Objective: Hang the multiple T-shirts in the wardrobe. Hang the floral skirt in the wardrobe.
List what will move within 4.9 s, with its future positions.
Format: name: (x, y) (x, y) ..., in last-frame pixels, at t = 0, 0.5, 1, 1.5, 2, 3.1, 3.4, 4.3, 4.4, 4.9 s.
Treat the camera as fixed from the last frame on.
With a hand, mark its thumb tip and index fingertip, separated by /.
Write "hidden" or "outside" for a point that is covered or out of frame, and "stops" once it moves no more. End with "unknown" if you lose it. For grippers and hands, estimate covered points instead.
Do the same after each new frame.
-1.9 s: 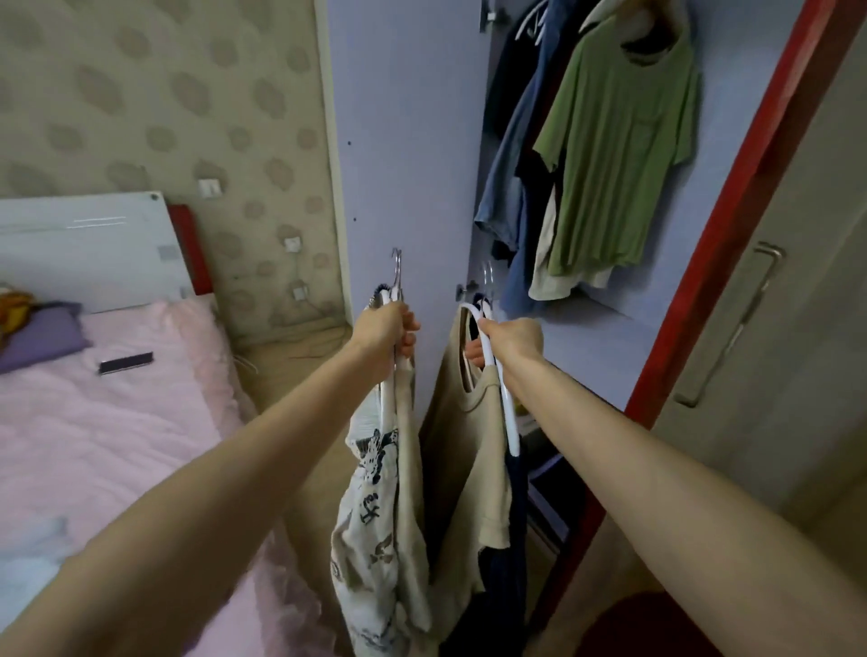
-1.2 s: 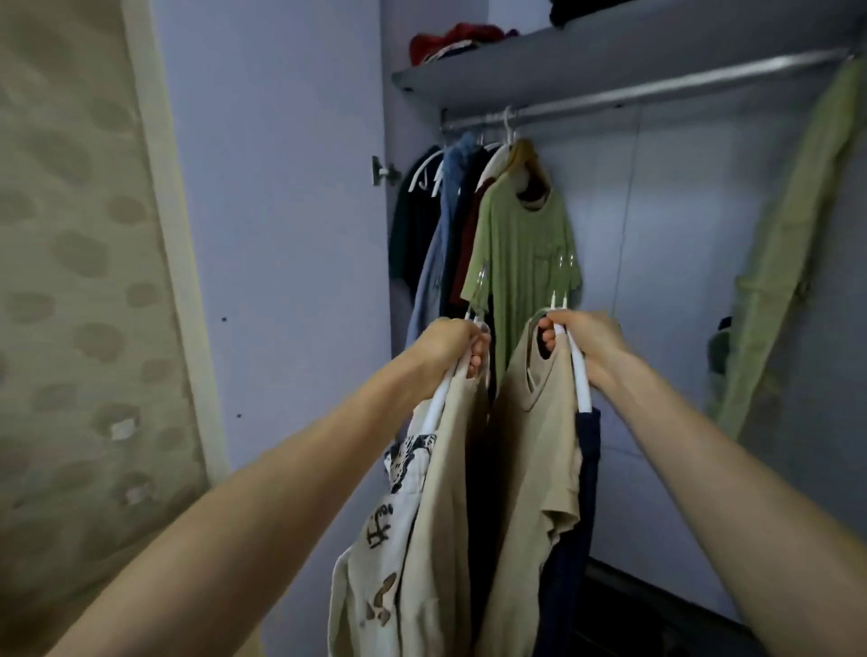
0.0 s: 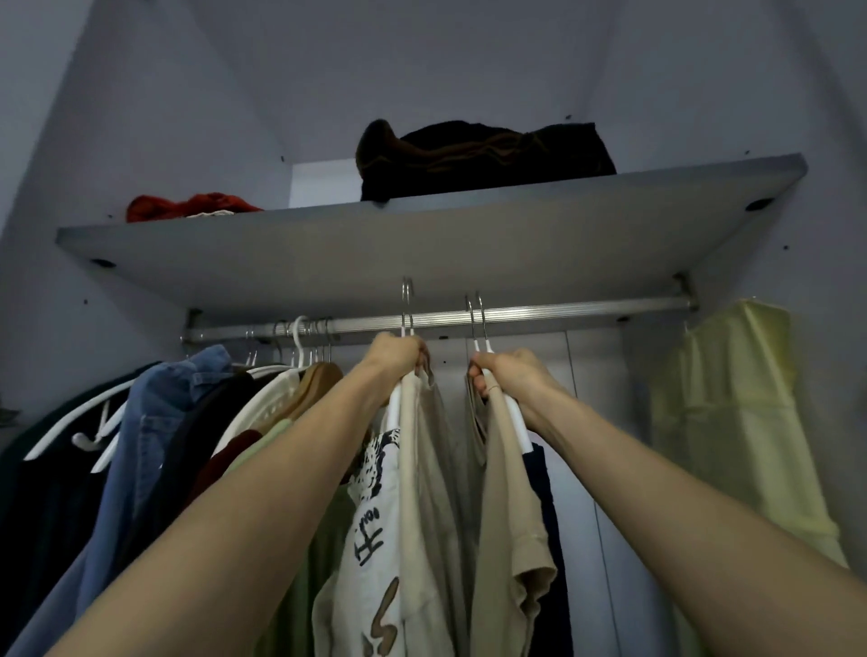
bunch of printed white and cream shirts on hangers: (394, 528) (375, 486) (355, 496) (331, 505) (260, 544) outside hidden hidden hidden hidden
bunch of beige T-shirt and navy garment on hangers: (515, 528) (470, 489) (474, 491) (441, 510) (355, 547) outside hidden hidden hidden hidden
left hand: (416, 352)/(422, 361) (387, 361)/(392, 367) (386, 372)/(381, 358) (353, 367)/(363, 370) (337, 369)/(336, 401) outside unknown
right hand: (473, 361)/(471, 367) (449, 360)/(449, 363) (445, 353)/(450, 354) (414, 358)/(415, 355) (354, 373)/(344, 384) unknown

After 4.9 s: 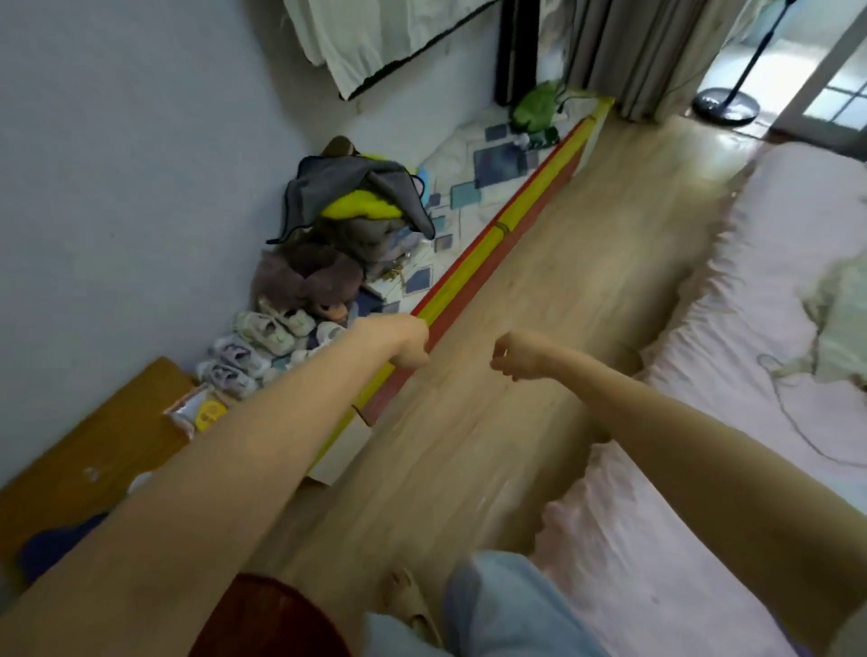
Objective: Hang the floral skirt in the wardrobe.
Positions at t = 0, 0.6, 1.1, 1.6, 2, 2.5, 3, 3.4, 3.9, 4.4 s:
left hand: (423, 354)/(404, 361) (545, 173)/(536, 173) (629, 69)/(621, 75) (725, 20)/(718, 28) outside outside outside outside outside outside
right hand: (494, 359)/(501, 365) (607, 189)/(611, 199) (681, 92)/(681, 106) (766, 51)/(766, 63) outside/(829, 11) outside outside outside outside outside

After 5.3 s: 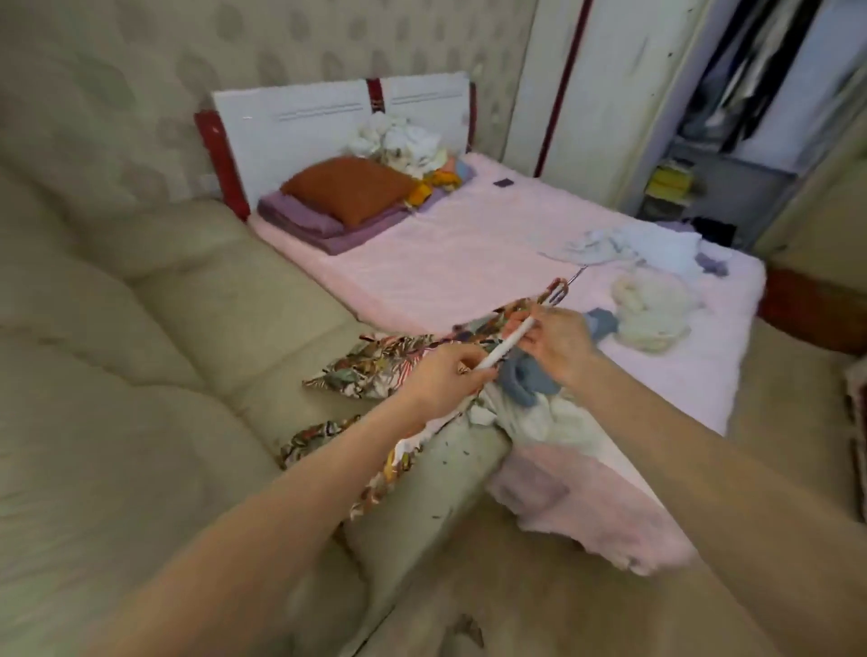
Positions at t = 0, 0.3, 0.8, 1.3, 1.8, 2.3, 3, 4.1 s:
floral skirt on a white hanger: (400, 393) (549, 437) outside outside outside outside outside (792, 163)
left hand: (492, 371)/(484, 384) (705, 408)/(684, 427) outside outside outside outside outside (830, 108)/(828, 117)
right hand: (528, 309)/(524, 310) (760, 345)/(756, 345) outside outside outside outside outside (820, 106)/(819, 106)

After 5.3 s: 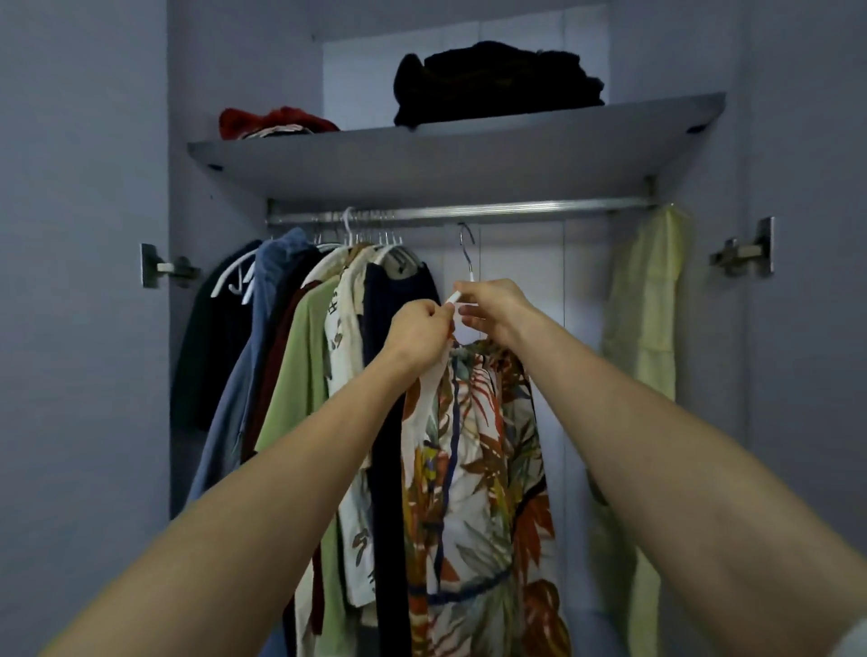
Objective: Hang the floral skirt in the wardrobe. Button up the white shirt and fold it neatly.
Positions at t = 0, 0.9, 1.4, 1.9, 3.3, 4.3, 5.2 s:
floral skirt on a white hanger: (477, 522) (430, 356) (417, 383) (404, 412) hidden hidden hidden
left hand: (448, 300)/(451, 329) (420, 253)/(412, 258) (405, 278)/(407, 257) (381, 454)/(384, 426) unknown
right hand: (455, 289)/(453, 296) (427, 245)/(423, 248) (425, 276)/(420, 282) (371, 479)/(376, 474) unknown

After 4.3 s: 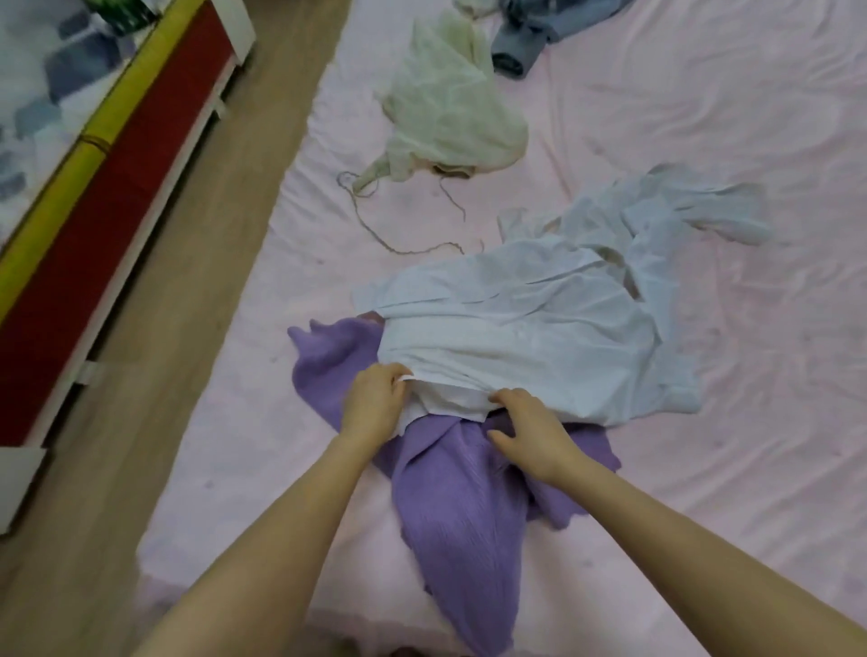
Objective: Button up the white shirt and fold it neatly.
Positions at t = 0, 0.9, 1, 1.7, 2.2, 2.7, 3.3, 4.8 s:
white button-up collared shirt: (522, 339) hidden hidden hidden hidden hidden outside outside

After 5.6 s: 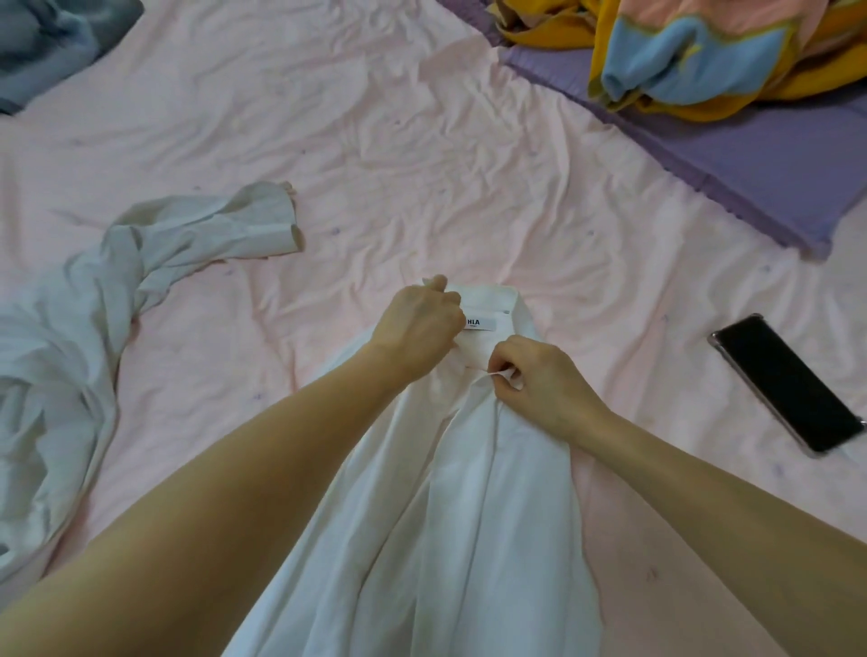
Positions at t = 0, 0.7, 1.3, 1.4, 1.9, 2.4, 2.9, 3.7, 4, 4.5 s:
white button-up collared shirt: (447, 522) (445, 514) (440, 514) (441, 515) (447, 505) (448, 510) (448, 508) (452, 504) (445, 501) (441, 503)
left hand: (453, 324)/(453, 324) (463, 339)/(467, 336) (466, 338)/(450, 326) (461, 343)/(446, 327) (458, 337)/(442, 329) (469, 352)/(466, 350) (464, 348)/(477, 347) (455, 346)/(465, 343) (445, 340)/(455, 333) (458, 350)/(460, 341)
right hand: (500, 375)/(495, 377) (487, 351)/(483, 349) (469, 343)/(471, 342) (467, 346)/(468, 344) (464, 346)/(468, 347) (477, 351)/(474, 359) (475, 351)/(477, 350) (467, 350)/(468, 344) (479, 348)/(476, 349) (481, 361)/(480, 359)

